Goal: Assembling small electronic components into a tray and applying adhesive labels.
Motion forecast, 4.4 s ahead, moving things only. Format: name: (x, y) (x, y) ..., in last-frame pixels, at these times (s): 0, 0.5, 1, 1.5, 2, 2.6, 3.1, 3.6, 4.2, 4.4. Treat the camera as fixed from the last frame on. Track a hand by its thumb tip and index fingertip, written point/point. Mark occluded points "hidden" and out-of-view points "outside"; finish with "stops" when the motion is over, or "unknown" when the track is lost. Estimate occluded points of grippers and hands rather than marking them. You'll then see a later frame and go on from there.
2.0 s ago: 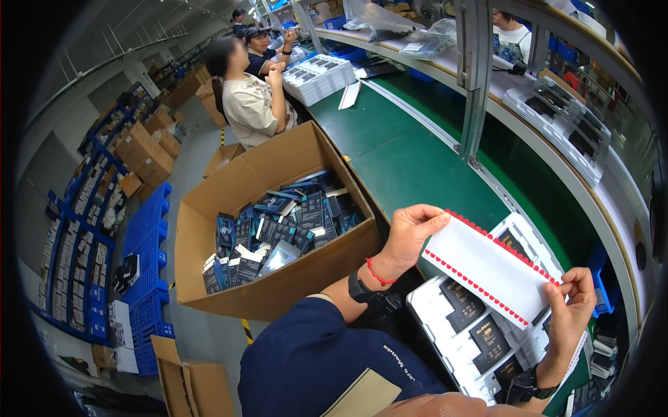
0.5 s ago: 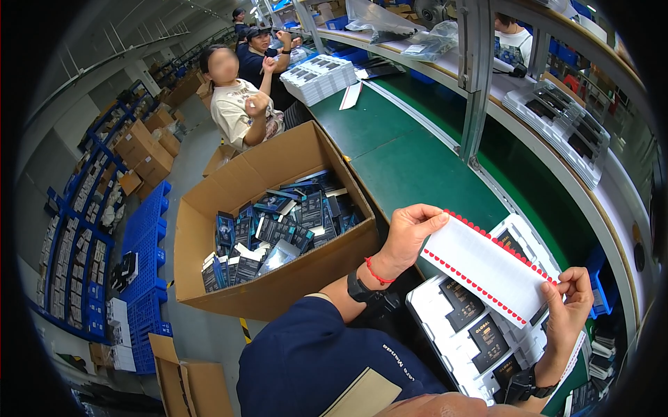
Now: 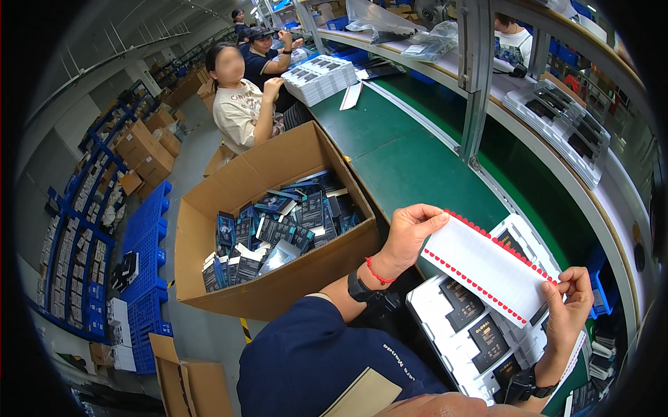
white sheet of red stickers: (490, 268) (491, 271) (487, 271) (507, 272) hidden (576, 379) (575, 375) (569, 383) stops
white plastic battery tray: (480, 316) (480, 316) (480, 316) (480, 316) (480, 316) (492, 307) (494, 309) (500, 315) (513, 322) (513, 322)
left hand: (442, 218)/(445, 214) (442, 216)/(446, 215) (439, 217)/(442, 215) (429, 215)/(431, 213) (445, 235)/(452, 232) (449, 303)/(474, 264) (449, 301)/(472, 269) (453, 298)/(472, 273) (510, 315)/(526, 301) (539, 324)/(547, 317)
right hand: (544, 284)/(561, 280) (544, 285)/(560, 281) (543, 283)/(559, 279) (533, 282)/(551, 278) (604, 308)/(614, 304) (568, 401)/(576, 394) (566, 348)/(573, 344) (568, 344)/(570, 344) (569, 357)/(569, 357) (576, 357)/(577, 357)

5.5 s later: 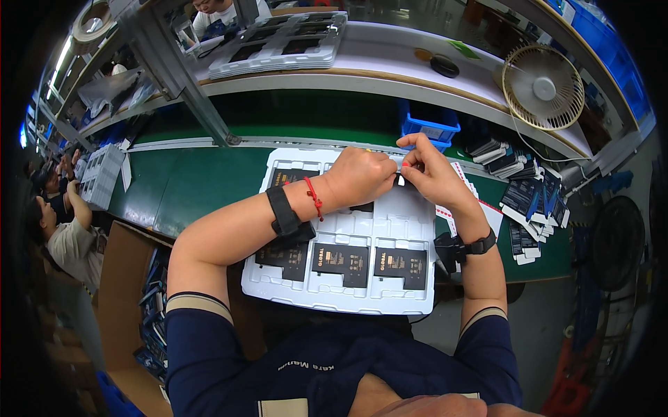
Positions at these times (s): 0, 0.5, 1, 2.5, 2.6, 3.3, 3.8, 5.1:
black phone battery: (401, 177) (399, 176) (399, 176) (408, 196) stops
small red sticker: (405, 164) (403, 163) hidden hidden hidden (394, 195) stops
left hand: (390, 176)/(386, 175) (390, 175)/(386, 175) (391, 177)/(386, 175) (293, 266)/(287, 251) (292, 264)/(286, 250) (280, 254)/(279, 252) (279, 257)/(279, 253) (269, 258)/(267, 250)
right hand: (403, 170)/(401, 145) (401, 170)/(395, 144) (405, 174)/(406, 168) (465, 200)/(468, 203) (470, 202)/(472, 206) (427, 267)/(433, 265) (432, 279)/(437, 278) (439, 276)/(438, 264)

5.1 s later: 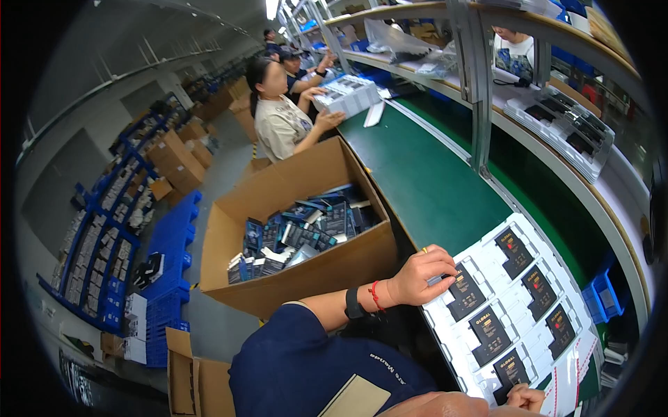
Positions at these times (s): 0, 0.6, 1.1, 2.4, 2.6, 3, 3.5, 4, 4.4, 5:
black phone battery: (462, 293) (470, 289) (467, 289) (476, 262) (475, 261) (470, 267) (473, 278) (459, 286) (459, 267) (459, 267)
small red sticker: hidden hidden (506, 272) (486, 264) (483, 262) (477, 266) (468, 271) (453, 278) hidden hidden
left hand: (450, 278)/(454, 272) (449, 295)/(462, 288) (452, 282)/(460, 277) (466, 267)/(468, 261) (465, 267)/(467, 262) (465, 266)/(468, 262) (452, 268)/(455, 264) (441, 278)/(450, 269) (457, 298)/(463, 290) (477, 326)/(480, 321)
right hand: (510, 404)/(520, 394) (528, 392)/(538, 393) (507, 277)/(513, 276) (478, 270)/(484, 256) (479, 268)/(489, 254) (477, 275)/(480, 274) (501, 291)/(524, 273) (570, 351)/(573, 349) (570, 360)/(571, 361) (559, 342)/(562, 341)

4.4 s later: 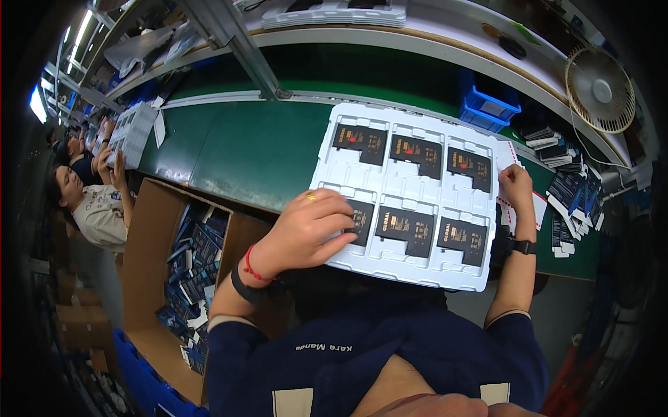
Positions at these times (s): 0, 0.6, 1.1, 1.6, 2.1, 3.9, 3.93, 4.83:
black phone battery: (405, 229) (416, 233) (413, 213) (402, 209) (401, 209) (415, 235) (403, 228) (403, 228)
black phone battery: (461, 239) (461, 239) (461, 239) (461, 239) (461, 239) (461, 239) (461, 239) (477, 233)
small red sticker: hidden (479, 190) (418, 189) (408, 197) (408, 199) hidden hidden hidden
left hand: (348, 232)/(347, 222) (391, 234)/(390, 230) (390, 214)/(392, 206) (390, 215)/(392, 208) (391, 214)/(392, 209) (391, 246)/(402, 229) (397, 244)/(407, 227) (447, 232)/(443, 232)
right hand: (503, 177)/(505, 177) (488, 191)/(489, 189) (416, 199)/(410, 177) (405, 207)/(399, 184) (408, 212)/(401, 184) (499, 180)/(500, 178) (499, 180)/(500, 178) (502, 214)/(508, 190)

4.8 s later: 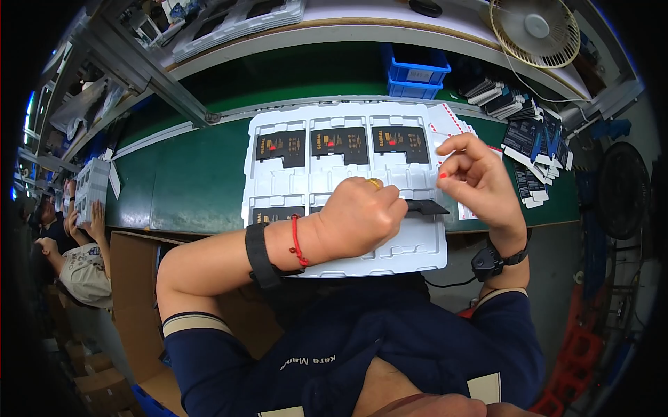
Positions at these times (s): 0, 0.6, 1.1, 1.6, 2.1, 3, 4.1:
black phone battery: (423, 207) (404, 203) (403, 201) (403, 201) (417, 217) (410, 214) (410, 214)
small red sticker: (443, 175) (405, 188) (402, 190) hidden hidden hidden hidden
left hand: (389, 215)/(382, 216) (390, 207)/(382, 208) (391, 208)/(383, 207) (390, 210)/(383, 208) (386, 255)/(395, 227) (269, 219)/(253, 191) (273, 222)/(256, 189)
right hand: (443, 182)/(443, 154) (406, 200)/(398, 172) (408, 201)/(404, 171) (412, 207)/(414, 203) (425, 232)/(428, 198) (424, 210)/(444, 162) (417, 220)/(442, 158)

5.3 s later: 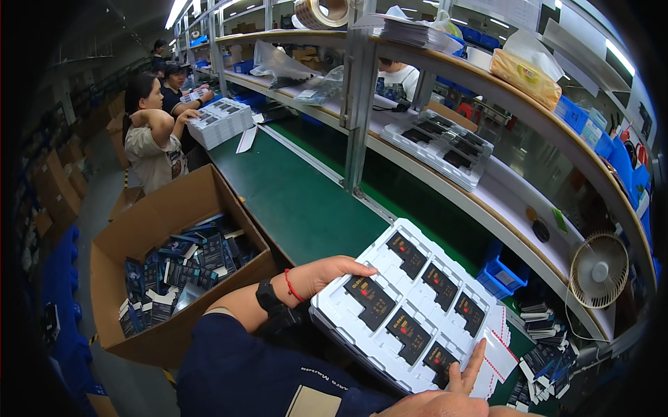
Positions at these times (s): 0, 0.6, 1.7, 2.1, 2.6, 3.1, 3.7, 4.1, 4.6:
white plastic battery tray: (422, 310) (435, 292) (438, 138) (440, 139) (447, 139) (445, 141) stops
black phone battery: (470, 313) (485, 291) (443, 120) (444, 120) (446, 121) (446, 121) hidden hidden hidden
black phone battery: (371, 300) (376, 290) (444, 156) (444, 156) (460, 158) stops
black phone battery: (408, 335) (428, 323) (461, 146) (462, 146) (468, 147) (468, 147) hidden hidden hidden
black phone battery: (441, 363) (470, 352) (474, 139) (476, 140) (476, 139) (476, 139) hidden hidden hidden
small red sticker: (363, 292) (366, 283) (426, 179) (437, 155) hidden hidden hidden hidden hidden
small red sticker: (402, 329) (423, 319) hidden hidden hidden hidden hidden hidden hidden
small red sticker: (436, 362) (466, 347) hidden hidden hidden hidden hidden hidden hidden
left hand: (373, 271)/(386, 277) (372, 260)/(391, 254) (429, 143)/(424, 169) (433, 169)/(429, 151) (447, 187)/(451, 160) (447, 189)/(452, 162) (386, 242)/(398, 221) (369, 306)/(385, 272) (371, 304)/(385, 272)
right hand: (450, 365)/(483, 341) (503, 370)/(497, 342) (423, 360)/(447, 336) (423, 359)/(446, 337) (423, 359)/(446, 338) (424, 359)/(447, 337) (427, 354)/(447, 332) (438, 359)/(455, 336) unknown

